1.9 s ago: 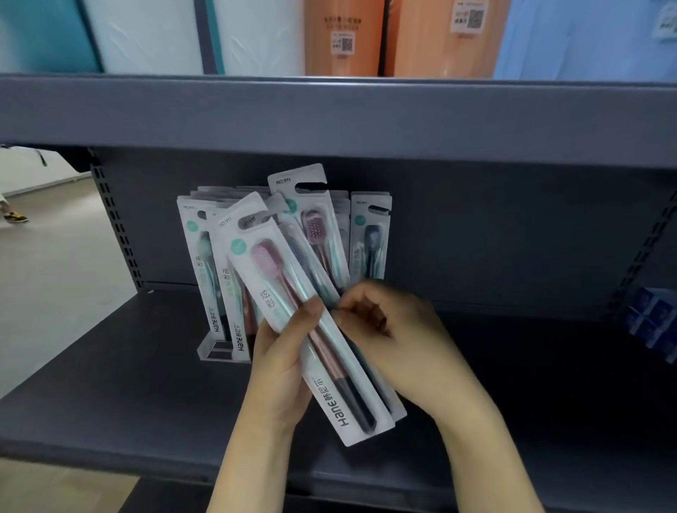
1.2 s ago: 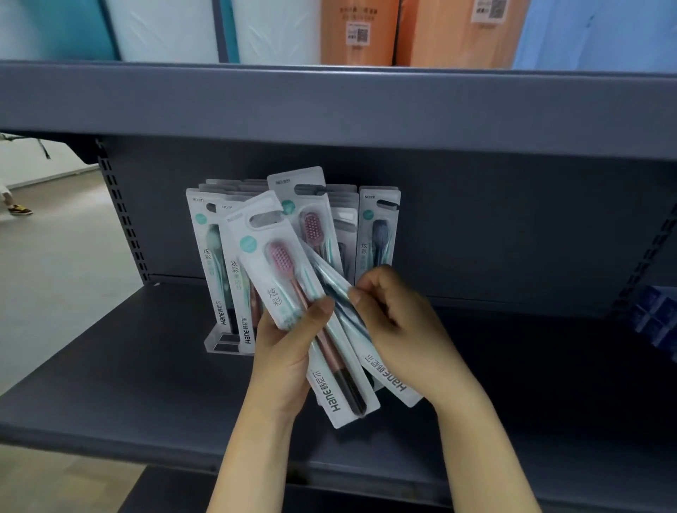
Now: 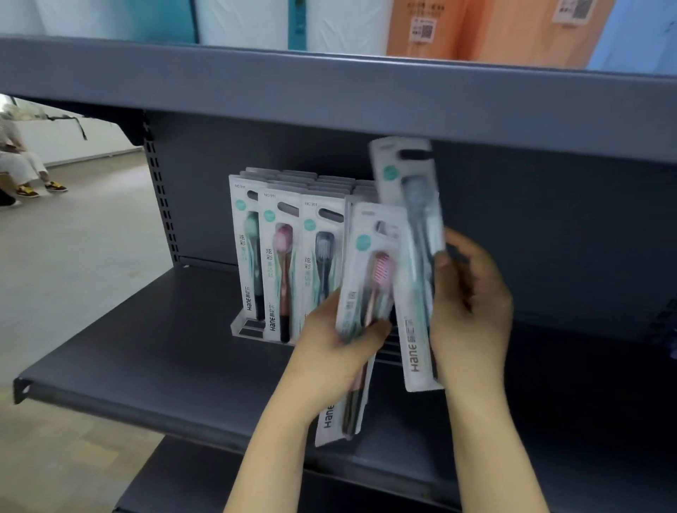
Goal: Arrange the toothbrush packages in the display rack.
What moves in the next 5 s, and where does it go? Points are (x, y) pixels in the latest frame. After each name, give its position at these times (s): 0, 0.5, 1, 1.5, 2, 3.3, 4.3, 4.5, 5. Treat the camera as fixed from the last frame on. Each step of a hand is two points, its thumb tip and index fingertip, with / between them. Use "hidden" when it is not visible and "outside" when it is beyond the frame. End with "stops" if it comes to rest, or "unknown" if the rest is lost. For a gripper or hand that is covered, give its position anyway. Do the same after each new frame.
bunch of pink and green toothbrush packages: (358, 317) (324, 305) (310, 291) (302, 280) (292, 278) (284, 274) (189, 243) (182, 245) (171, 248)
blue toothbrush package: (415, 264) (502, 273) (434, 258) (430, 261) (417, 257) (408, 265) (404, 258) stops
blue toothbrush package: (319, 267) (319, 267) (319, 267) (319, 267) (319, 267) (319, 267) (319, 267) (319, 267) (283, 220)
left hand: (382, 321)/(392, 301) (349, 296)/(340, 264) (337, 283)/(329, 253) (328, 275)/(323, 249) (319, 273)/(309, 246) (312, 274)/(302, 247) (218, 236)/(212, 216) (211, 240)/(208, 220) (198, 246)/(197, 223)
right hand: (446, 254)/(438, 226) (488, 264)/(489, 277) (420, 275)/(424, 259) (408, 285)/(412, 273) (408, 277)/(412, 267) (401, 287)/(409, 279) (310, 261)/(334, 264) (304, 251)/(337, 252) (306, 186)/(323, 201)

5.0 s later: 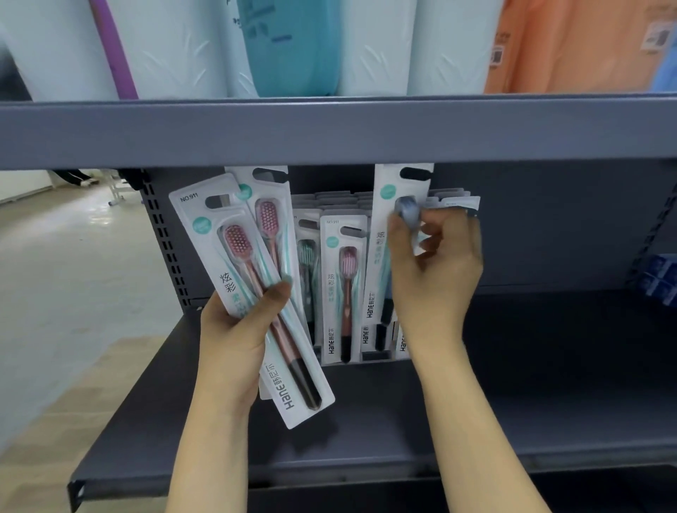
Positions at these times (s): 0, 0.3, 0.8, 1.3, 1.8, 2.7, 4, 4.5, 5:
bunch of pink and green toothbrush packages: (259, 294) (266, 293) (330, 278) (339, 270) (326, 270) (330, 270) (339, 269) (340, 273) (319, 275)
blue toothbrush package: (394, 245) (446, 273) (507, 257) (498, 254) (482, 260) (482, 259) (467, 263) (474, 259) (474, 259)
left hand: (286, 286)/(279, 263) (294, 286)/(286, 262) (358, 267)/(351, 246) (366, 260)/(357, 246) (350, 260)/(344, 244) (350, 262)/(354, 245) (355, 261)/(367, 241) (363, 264)/(358, 247) (354, 266)/(341, 243)
right hand: (403, 209)/(410, 220) (454, 229)/(469, 236) (506, 233)/(522, 222) (502, 235)/(504, 233) (482, 239)/(485, 237) (482, 234)/(481, 234) (448, 241)/(462, 239) (459, 237)/(486, 210) (381, 262)/(392, 231)

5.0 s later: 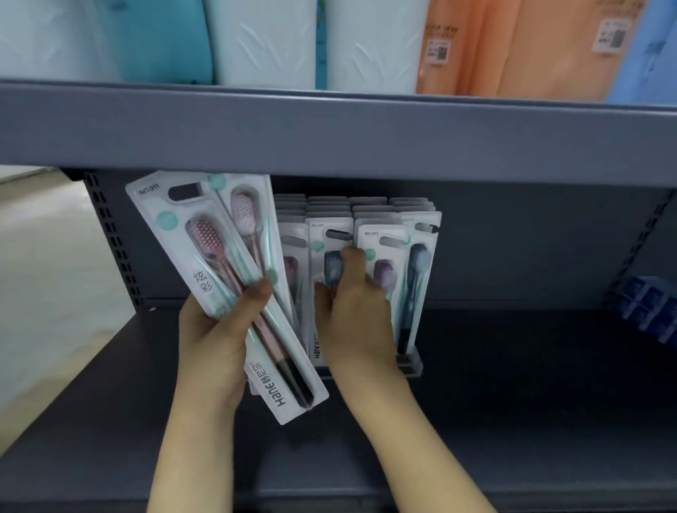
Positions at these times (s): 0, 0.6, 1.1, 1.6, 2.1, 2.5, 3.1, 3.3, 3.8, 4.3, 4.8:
bunch of pink and green toothbrush packages: (236, 291) (239, 285) (238, 287) (266, 290) (296, 289) (297, 289) (299, 287) (299, 287) (298, 287) (295, 292) (272, 295)
blue toothbrush package: (328, 290) (327, 291) (331, 269) (378, 291) (455, 277) (442, 284) (440, 283) (440, 284) (426, 286) (422, 288) (413, 292)
left hand: (278, 282)/(266, 256) (271, 271)/(268, 247) (279, 273)/(269, 249) (301, 282)/(298, 259) (338, 282)/(329, 260) (328, 283)/(331, 262) (336, 283)/(335, 258) (337, 282)/(336, 258) (332, 282)/(333, 258) (327, 287)/(327, 262) (308, 289)/(305, 263)
right hand: (323, 276)/(339, 242) (328, 255)/(340, 260) (343, 231)/(354, 241) (400, 244)/(406, 249) (448, 246)/(474, 232) (445, 252)/(447, 269) (445, 253)/(447, 270) (448, 252)/(449, 269) (426, 252)/(433, 271) (415, 254)/(433, 268) (453, 223)/(460, 225)

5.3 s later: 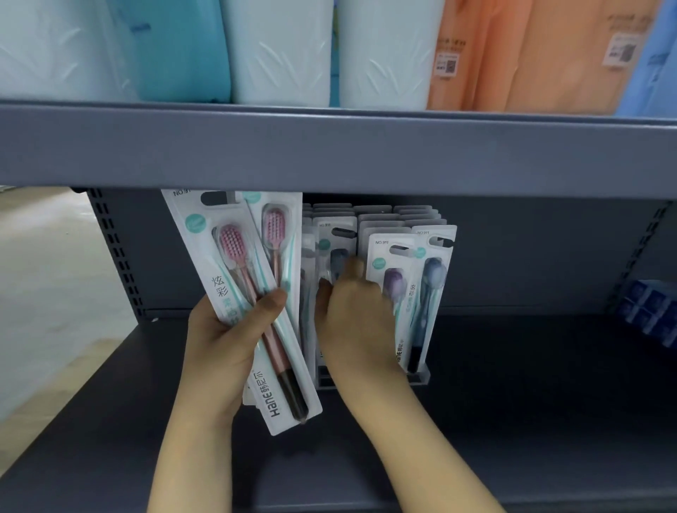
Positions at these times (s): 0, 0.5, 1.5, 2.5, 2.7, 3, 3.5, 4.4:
bunch of pink and green toothbrush packages: (252, 303) (257, 290) (255, 292) (278, 308) (286, 308) (290, 303) stops
blue toothbrush package: (334, 286) (333, 291) (341, 260) (392, 307) (454, 289) (456, 296) (443, 297) (433, 306)
left hand: (281, 293)/(282, 267) (297, 285)/(288, 260) (284, 287)/(289, 261) (322, 302)/(311, 277) (328, 303)/(320, 280) (321, 300)/(317, 274) (321, 294)/(319, 273) (331, 297)/(319, 273)
right hand: (336, 269)/(344, 245) (347, 265)/(349, 252) (342, 207)/(359, 217) (404, 251)/(418, 257) (450, 255)/(476, 238) (458, 262)/(458, 265) (450, 264)/(446, 277) (438, 273)/(439, 288)

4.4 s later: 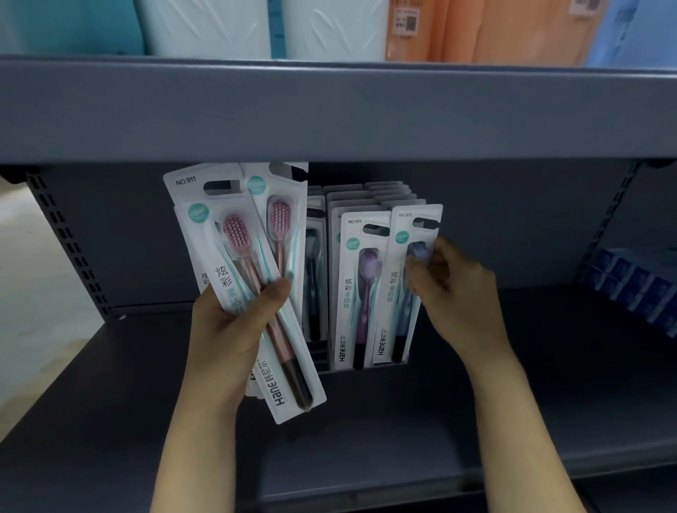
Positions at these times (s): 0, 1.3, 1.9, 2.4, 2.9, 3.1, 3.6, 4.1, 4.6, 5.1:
bunch of pink and green toothbrush packages: (254, 290) (224, 305) (228, 315) (237, 321) (182, 291) (191, 293) (197, 296) (236, 298) (243, 296) (189, 290)
blue toothbrush package: (405, 286) (371, 298) stops
purple toothbrush package: (362, 291) (362, 291) (362, 291) (362, 291) (360, 292) (356, 292) (353, 283) (332, 286) (328, 292) (272, 275)
left hand: (297, 283)/(284, 258) (258, 303)/(264, 274) (268, 331)/(266, 291) (289, 373)/(297, 309) (231, 307)/(217, 278) (255, 313)/(229, 283) (237, 321)/(249, 275) (285, 336)/(283, 278) (294, 345)/(294, 292) (231, 328)/(238, 289)
right hand: (411, 252)/(413, 267) (347, 251)/(359, 234) (253, 255)/(234, 241) (283, 226)/(267, 223) (369, 216)/(371, 205) (361, 211)/(362, 217) (358, 191)/(355, 212) (336, 167)/(336, 193) (329, 167)/(336, 202) (343, 166)/(348, 202)

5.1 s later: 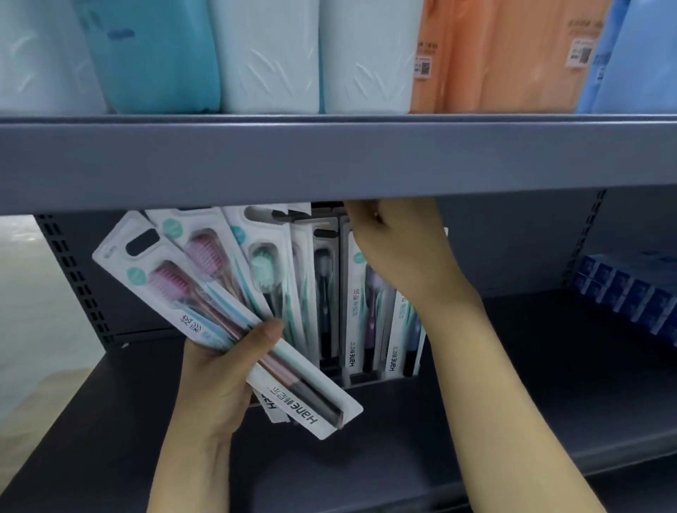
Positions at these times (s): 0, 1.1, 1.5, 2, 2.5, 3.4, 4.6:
bunch of pink and green toothbrush packages: (235, 315) (215, 314) (214, 316) (233, 334) (268, 355) (230, 345) (220, 344)
purple toothbrush package: (305, 296) (274, 290) (275, 291) (292, 302) (331, 330) (277, 318) (278, 313)
blue toothbrush package: (325, 288) (324, 290) (322, 280) (334, 278) (335, 234) (272, 286) (273, 283)
left hand: (284, 349)/(274, 311) (270, 316)/(244, 279) (260, 323)/(246, 282) (271, 361)/(263, 298) (311, 421)/(294, 335) (275, 351)/(250, 310) (263, 344)/(247, 313)
right hand: (365, 192)/(375, 226) (317, 214)/(326, 213) (319, 206)/(328, 219) (343, 191)/(358, 221) (315, 216)/(303, 225) (368, 219)/(358, 218) (308, 208)/(319, 208)

